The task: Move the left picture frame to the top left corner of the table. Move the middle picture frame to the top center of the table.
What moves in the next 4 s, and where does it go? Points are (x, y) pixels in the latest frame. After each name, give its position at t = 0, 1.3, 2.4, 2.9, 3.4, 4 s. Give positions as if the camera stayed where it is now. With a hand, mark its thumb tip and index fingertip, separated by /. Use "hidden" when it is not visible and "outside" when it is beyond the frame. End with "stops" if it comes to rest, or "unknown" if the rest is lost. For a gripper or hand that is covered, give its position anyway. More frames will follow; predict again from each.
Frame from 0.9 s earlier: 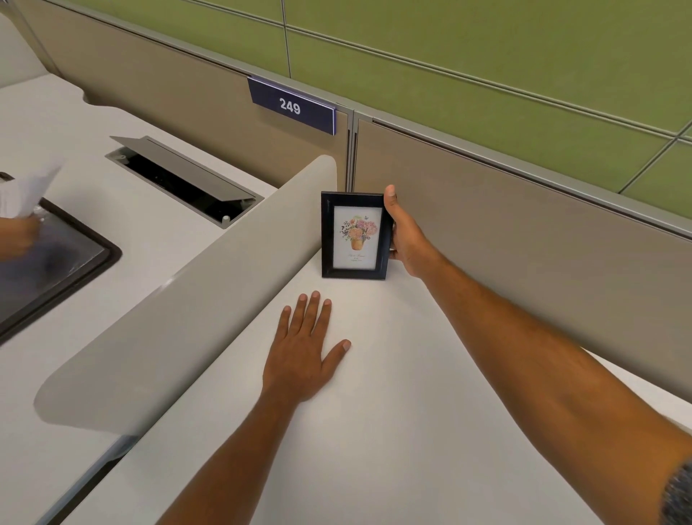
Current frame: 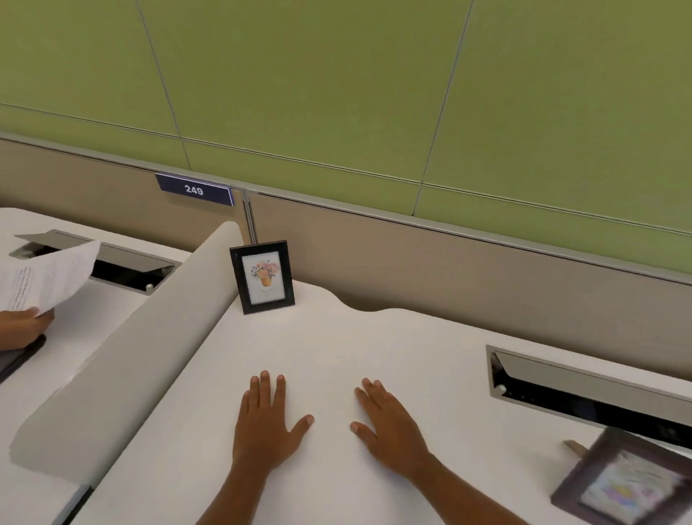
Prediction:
brown picture frame with birthday print: (630, 486) (630, 486) (630, 491) (614, 486) (534, 402) (471, 337)
left hand: (308, 412)/(276, 376) (620, 477)/(604, 458) (580, 478)/(580, 473) (563, 478)/(567, 477) (487, 399)/(489, 395) (428, 335)/(433, 332)
right hand: (356, 420)/(361, 385) outside (664, 518)/(655, 492) (645, 509)/(629, 481) (561, 428)/(557, 407) (529, 306)/(488, 320)

